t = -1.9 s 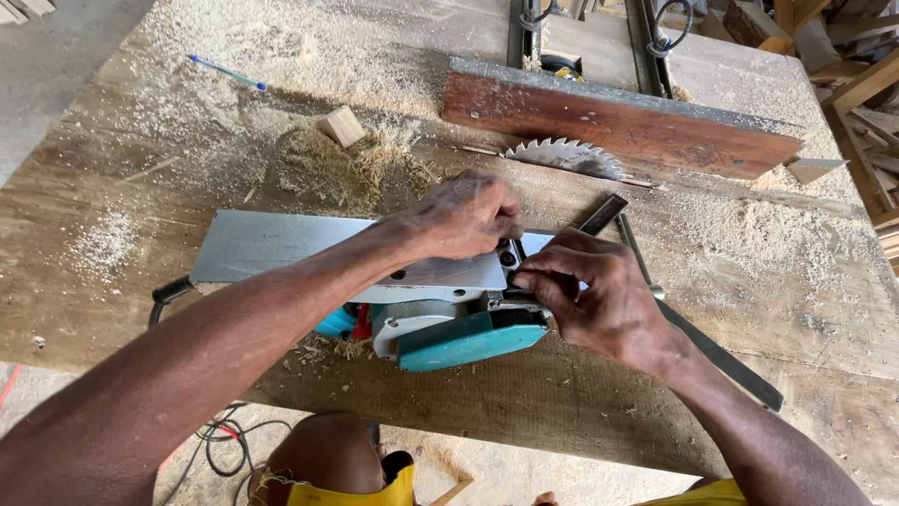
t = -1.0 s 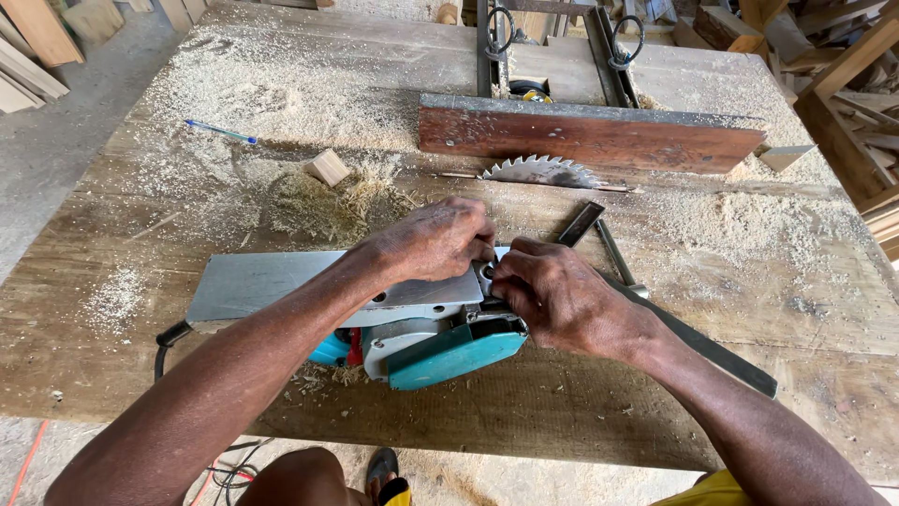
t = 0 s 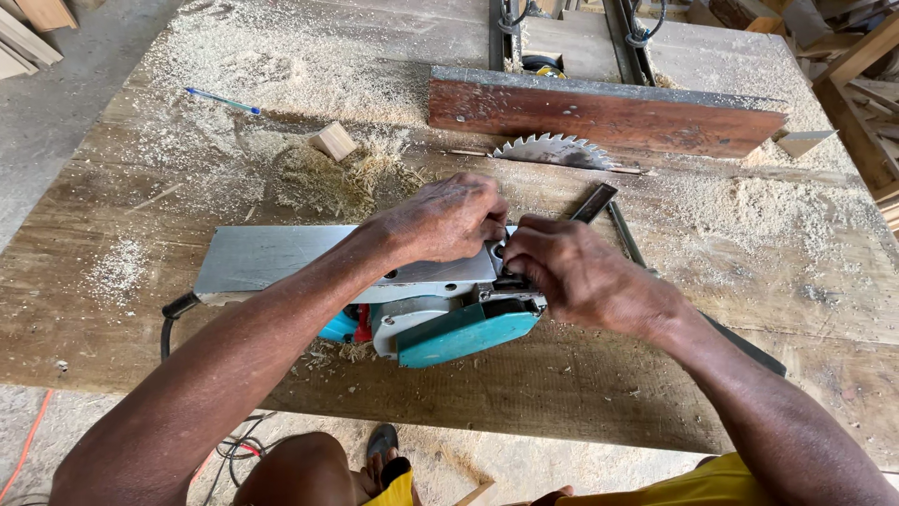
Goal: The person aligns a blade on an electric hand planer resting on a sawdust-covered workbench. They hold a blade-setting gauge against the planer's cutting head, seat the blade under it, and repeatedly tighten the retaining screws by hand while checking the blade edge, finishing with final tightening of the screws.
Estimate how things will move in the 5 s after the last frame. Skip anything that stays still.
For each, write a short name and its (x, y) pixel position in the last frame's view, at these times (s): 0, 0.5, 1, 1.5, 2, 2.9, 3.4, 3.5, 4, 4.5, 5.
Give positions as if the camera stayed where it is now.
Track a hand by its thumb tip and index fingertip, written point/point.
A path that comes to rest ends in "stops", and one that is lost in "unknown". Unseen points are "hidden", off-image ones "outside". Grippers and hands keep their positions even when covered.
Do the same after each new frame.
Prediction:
teal and silver electric hand planer: (398, 281) (410, 288) (419, 307) stops
black metal try square: (709, 323) (641, 267) (682, 284) (728, 296) stops
steel T-handle wrench: (641, 264) (641, 264) (641, 264) (675, 302) (690, 363) (750, 309) (771, 292) (784, 284) (683, 327) (636, 325) (636, 325)
chrome socket with blue band: hidden (621, 287) (621, 287) (635, 302) hidden hidden (725, 271) (729, 267) (647, 253) (592, 265) (565, 245)
left hand: (482, 235)/(485, 232) (506, 255)/(504, 252) (530, 273)/(523, 270) (618, 280)/(622, 282) (687, 367)/(685, 341) (735, 311)/(736, 290) (740, 303)/(744, 292) (739, 283)/(747, 284) (675, 267)/(679, 256) (594, 279)/(588, 273) (518, 252)/(520, 256)
right hand: (521, 269)/(511, 269) (652, 285)/(648, 287) (683, 300)/(661, 283) (672, 295)/(641, 298) (692, 350)/(658, 328) (763, 299)/(736, 319) (786, 290)/(756, 301) (818, 269)/(787, 278) (679, 313)/(670, 318) (612, 290)/(599, 282) (570, 269)/(556, 254)

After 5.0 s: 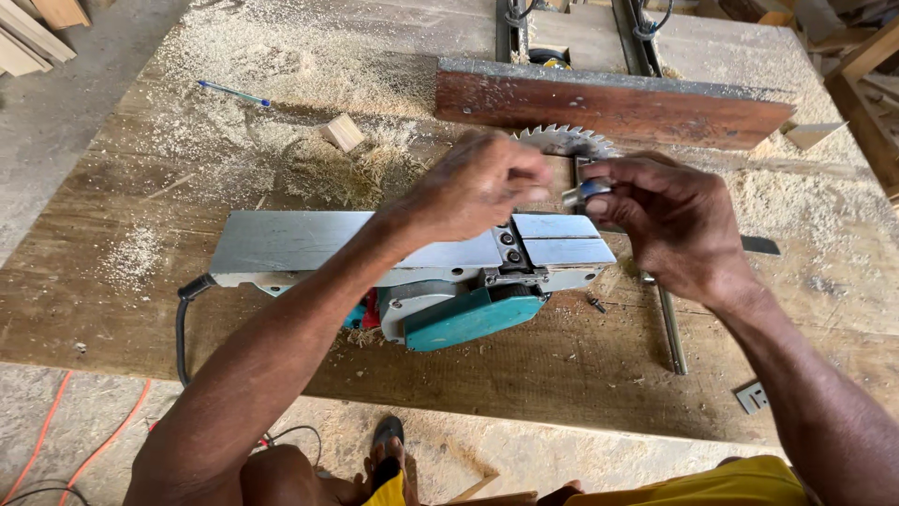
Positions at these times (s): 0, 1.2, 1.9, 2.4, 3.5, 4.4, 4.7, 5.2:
teal and silver electric hand planer: (419, 270) (397, 265) (396, 266) (399, 263) (402, 268) stops
chrome socket with blue band: (589, 191) (508, 223) (494, 208) (495, 193) (498, 194) (581, 249) (571, 254) (565, 264)
left hand: (542, 190)/(544, 196) (476, 210)/(479, 211) (469, 210)/(476, 209) (469, 205)/(467, 205) (488, 208)/(480, 211) (495, 216)/(493, 212) (491, 213)/(491, 212) (485, 205)/(490, 212)
right hand: (599, 199)/(585, 185) (499, 236)/(498, 218) (486, 220)/(489, 210) (484, 201)/(502, 202) (506, 180)/(509, 187) (534, 255)/(534, 246) (533, 256)/(530, 247) (532, 258)/(521, 249)

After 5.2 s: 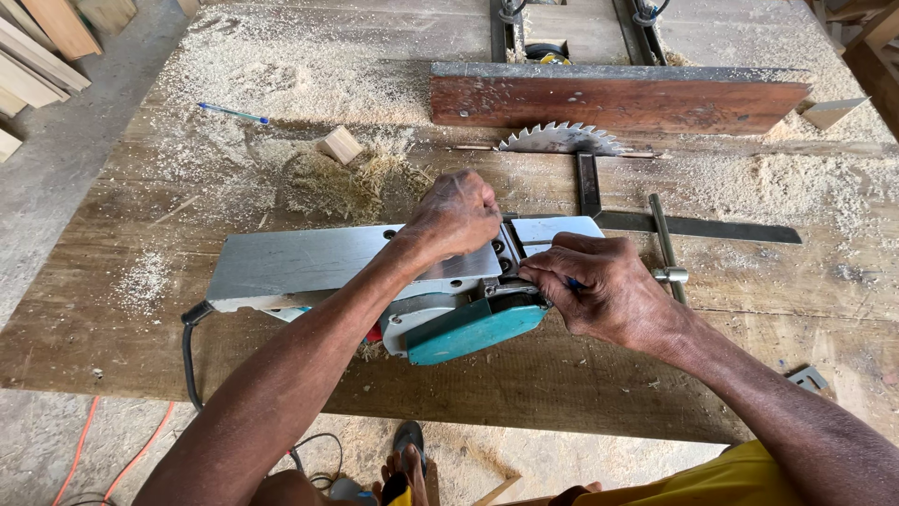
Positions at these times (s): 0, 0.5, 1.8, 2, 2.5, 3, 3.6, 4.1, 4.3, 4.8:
chrome socket with blue band: (572, 282) (583, 278) (586, 277) (587, 275) (562, 227) (496, 253) (503, 262) (499, 249) (497, 249) (493, 240)
left hand: (485, 218)/(491, 225) (496, 218)/(495, 223) (504, 223)/(500, 226) (509, 236)/(506, 227) (509, 234)/(492, 222) (489, 233)/(482, 235) (494, 228)/(485, 226) (489, 229)/(487, 230) (486, 228)/(483, 232) (481, 231)/(479, 226)
right hand: (535, 279)/(522, 270) (543, 277)/(530, 266) (544, 277)/(534, 268) (545, 277)/(535, 269) (576, 223)/(549, 209) (505, 262)/(489, 239) (529, 261)/(486, 246) (509, 265)/(497, 240) (512, 251)/(496, 229) (519, 238)/(481, 222)

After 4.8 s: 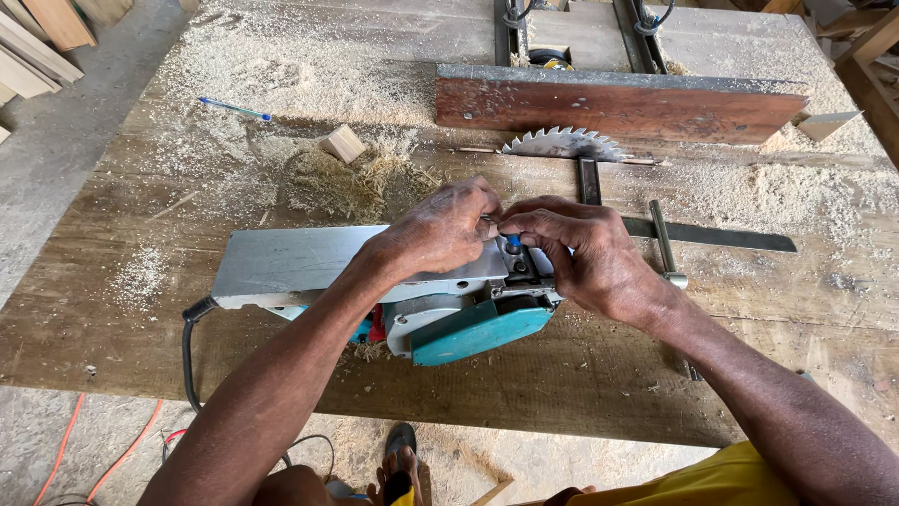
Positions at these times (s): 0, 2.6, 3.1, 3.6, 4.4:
teal and silver electric hand planer: (410, 287) hidden hidden hidden (465, 275)
chrome socket with blue band: (513, 243) hidden hidden hidden (574, 277)
right hand: (538, 242)/(502, 226) (504, 245)/(505, 231) (507, 240)/(510, 231) (552, 258)/(545, 228) (572, 263)/(565, 248)

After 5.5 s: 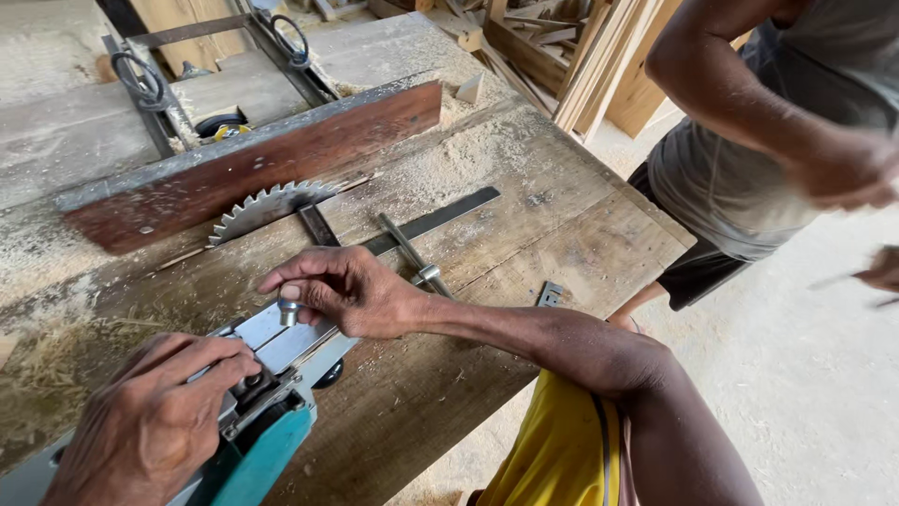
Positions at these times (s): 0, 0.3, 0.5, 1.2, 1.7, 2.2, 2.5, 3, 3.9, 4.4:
teal and silver electric hand planer: (211, 443) (211, 447) (208, 456) (240, 410) (265, 390) (113, 498) (114, 473) (111, 486) (101, 491) (96, 490)
chrome socket with blue band: (289, 309) (290, 313) (289, 315) (297, 315) (299, 311) (275, 317) (235, 338) (220, 376) (211, 380) (208, 351)
left hand: (212, 402)/(237, 372) (218, 403)/(245, 371) (218, 403)/(244, 370) (219, 391)/(244, 367) (223, 390)/(244, 366) (198, 388)/(217, 368) (197, 369)/(212, 360) (197, 372)/(211, 365) (186, 369)/(194, 319) (174, 369)/(175, 311)
right hand: (293, 295)/(265, 290) (301, 299)/(273, 292) (305, 306)/(275, 296) (311, 306)/(279, 299) (319, 300)/(287, 292) (291, 313)/(265, 306) (247, 343)/(221, 330) (240, 369)/(196, 359) (238, 372)/(188, 370) (229, 337)/(187, 339)

